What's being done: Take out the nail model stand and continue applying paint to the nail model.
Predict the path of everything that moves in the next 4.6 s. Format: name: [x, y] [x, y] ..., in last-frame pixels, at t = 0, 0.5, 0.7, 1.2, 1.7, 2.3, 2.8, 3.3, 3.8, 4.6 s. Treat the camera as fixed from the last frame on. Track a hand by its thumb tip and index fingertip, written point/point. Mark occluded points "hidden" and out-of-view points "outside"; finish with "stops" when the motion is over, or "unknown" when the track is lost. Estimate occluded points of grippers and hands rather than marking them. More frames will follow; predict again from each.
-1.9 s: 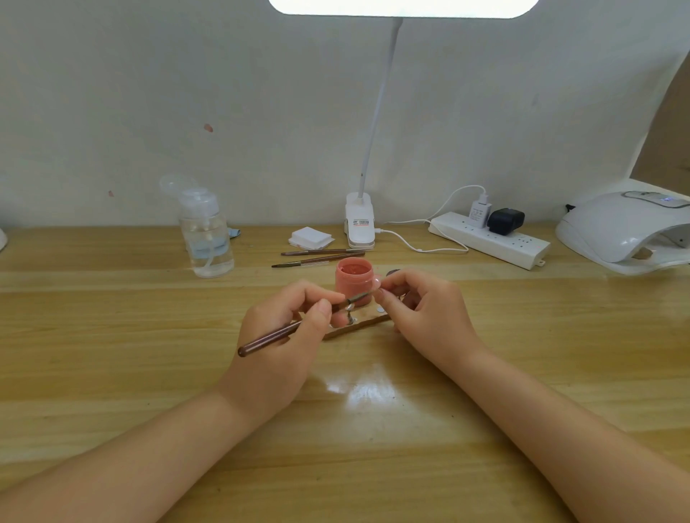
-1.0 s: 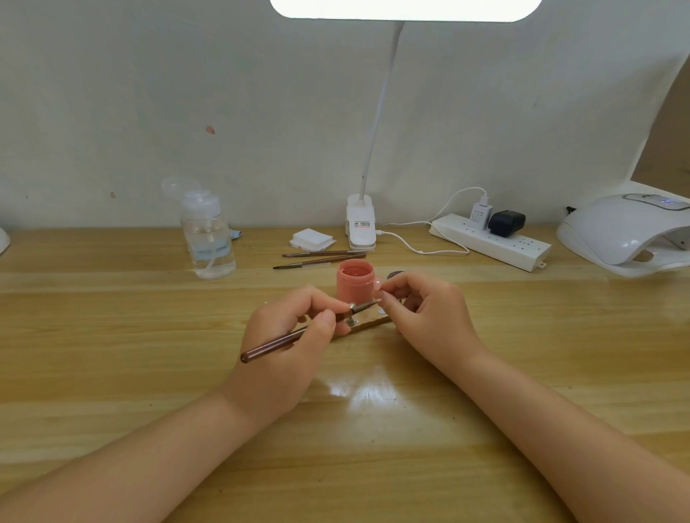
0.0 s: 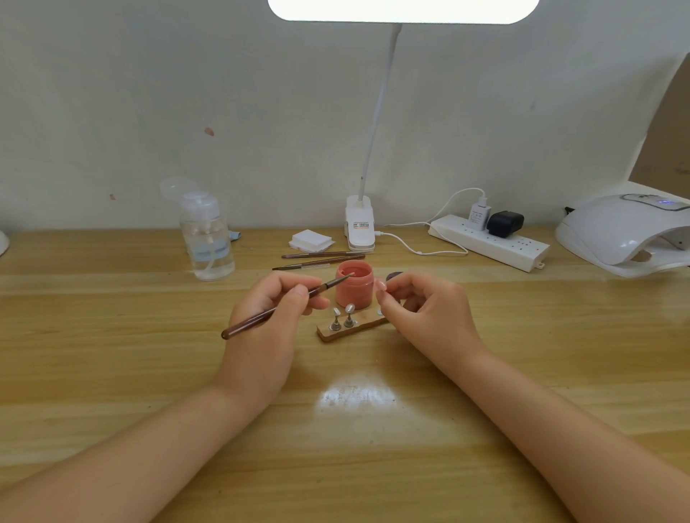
brown nail art brush: [288, 305] [308, 321] [307, 313] [303, 317] [307, 318] [306, 325] [294, 309] [290, 298] [286, 301] [280, 293]
wooden nail model stand: [360, 322] [360, 322] [360, 322] [360, 322] [360, 322] [360, 322] [360, 322] [360, 322] [355, 309] [347, 320]
nail tip on metal peg: [381, 288] [378, 288] [377, 286] [376, 288] [375, 288] [381, 285] [379, 301] [381, 306] [375, 299] [365, 307]
nail tip on metal peg: [349, 316] [349, 316] [349, 316] [349, 316] [349, 316] [349, 316] [349, 316] [349, 316] [340, 309] [329, 314]
left hand: [303, 287]/[322, 286] [329, 305]/[348, 305] [326, 298]/[344, 294] [322, 297]/[343, 302] [329, 297]/[344, 297] [329, 306]/[346, 310] [309, 291]/[330, 292] [303, 279]/[320, 277] [299, 284]/[320, 280] [293, 275]/[315, 276]
right hand: [377, 293]/[379, 296] [378, 292]/[379, 294] [376, 293]/[379, 294] [377, 294]/[377, 297] [377, 295]/[378, 297] [380, 290]/[381, 292] [378, 300]/[380, 309] [406, 302]/[435, 308] [389, 303]/[392, 290] [380, 311]/[384, 302]

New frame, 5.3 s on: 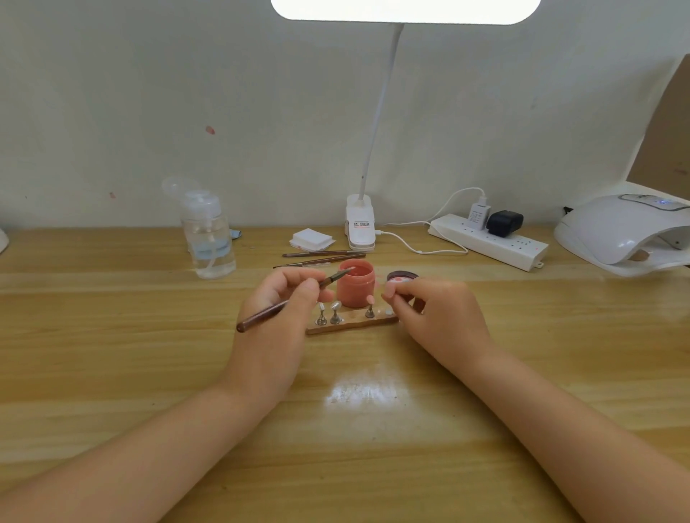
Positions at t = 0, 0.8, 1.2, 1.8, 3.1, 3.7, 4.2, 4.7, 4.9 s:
brown nail art brush: [298, 298] [324, 314] [307, 255] [351, 232] [322, 310] [316, 320] [314, 311] [316, 303] [312, 295]
nail tip on metal peg: [389, 291] [382, 282] [392, 280] [388, 279] [382, 282] [381, 282] [384, 274] [383, 254] [383, 255]
left hand: [312, 280]/[328, 278] [343, 303]/[363, 293] [328, 249]/[333, 258] [350, 244]/[345, 253] [347, 298]/[358, 286] [344, 299]/[354, 299] [343, 292]/[355, 286] [345, 285]/[362, 279] [342, 274]/[359, 268]
right hand: [390, 292]/[388, 298] [379, 285]/[375, 282] [390, 277]/[388, 277] [386, 283]/[381, 281] [380, 287]/[375, 287] [379, 286]/[377, 288] [383, 278]/[380, 273] [380, 258]/[378, 253] [380, 256]/[376, 255]

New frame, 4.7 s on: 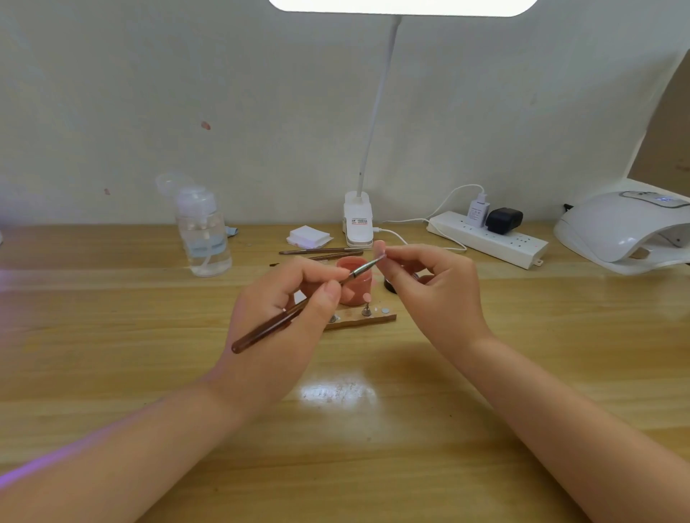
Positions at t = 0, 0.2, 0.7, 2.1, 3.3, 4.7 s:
brown nail art brush: [309, 301] [305, 293] [314, 296] [281, 298] [299, 291] [282, 236]
nail tip on metal peg: [379, 251] [380, 252] [377, 253] [387, 300] hidden hidden
nail tip on metal peg: [332, 311] [332, 311] [332, 311] [332, 311] [361, 308] [360, 300]
left hand: [339, 283]/[357, 277] [336, 271]/[353, 265] [348, 277]/[362, 265] [301, 275]/[317, 277] [321, 279]/[323, 270] [292, 229]/[296, 239]
right hand: [377, 255]/[375, 250] [377, 253]/[372, 253] [372, 257]/[370, 257] [381, 302]/[384, 304] [365, 307]/[367, 314] [363, 305]/[359, 305]

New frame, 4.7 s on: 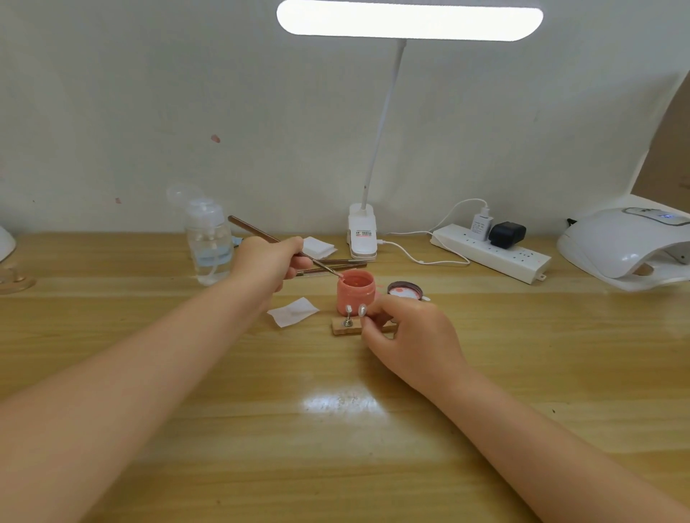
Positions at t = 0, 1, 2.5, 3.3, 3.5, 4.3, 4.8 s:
brown nail art brush: [288, 248] [300, 334] [306, 332] [304, 328] [292, 340] [296, 339] [295, 327]
nail tip on metal peg: [363, 314] [363, 301] stops
left hand: [298, 242]/[302, 252] [328, 318]/[342, 304] [332, 315]/[348, 306] [332, 312]/[348, 302] [323, 319]/[340, 321] [327, 327]/[343, 321] [324, 308]/[338, 309]
right hand: [366, 318]/[362, 318] [365, 307]/[361, 305] stops

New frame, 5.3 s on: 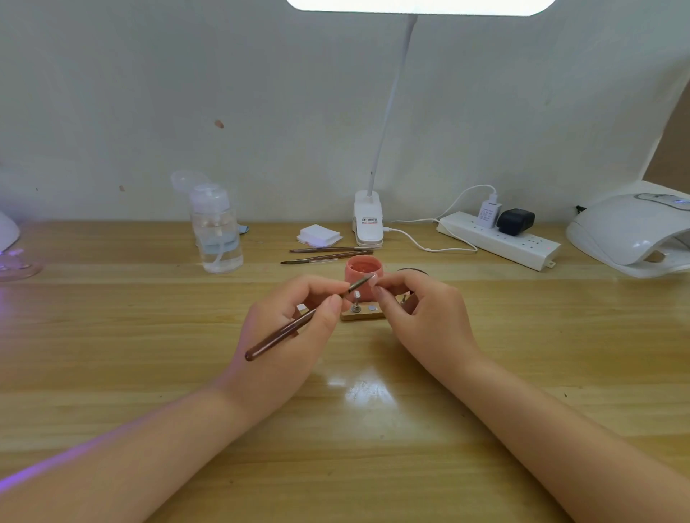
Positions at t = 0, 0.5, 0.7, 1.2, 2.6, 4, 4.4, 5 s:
brown nail art brush: [310, 315] [317, 314] [307, 318] [299, 267] [291, 237] [309, 301] [305, 308] [322, 314]
left hand: [339, 299]/[355, 291] [345, 299]/[359, 289] [335, 300]/[353, 294] [324, 258]/[337, 260] [303, 240]/[305, 242] [335, 290]/[348, 279] [336, 293]/[344, 288] [348, 304]/[360, 292]

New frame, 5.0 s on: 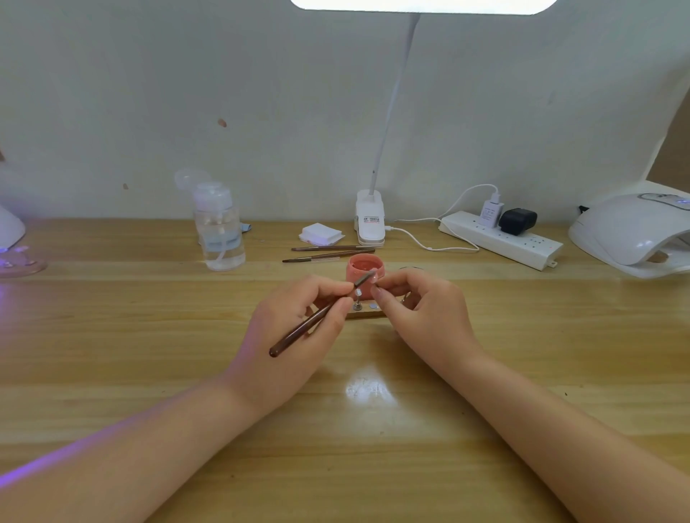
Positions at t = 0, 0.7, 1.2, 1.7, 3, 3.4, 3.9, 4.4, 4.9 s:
brown nail art brush: [323, 312] [318, 310] [317, 316] [309, 320] [304, 302] [300, 301] [308, 306] [303, 305] [314, 278]
left hand: [349, 301]/[361, 290] [346, 297]/[353, 290] [349, 303]/[358, 299] [339, 300]/[348, 305] [333, 284]/[338, 290] [327, 282]/[336, 285] [334, 289]/[343, 291] [344, 289]/[342, 289] [334, 265]/[340, 264]

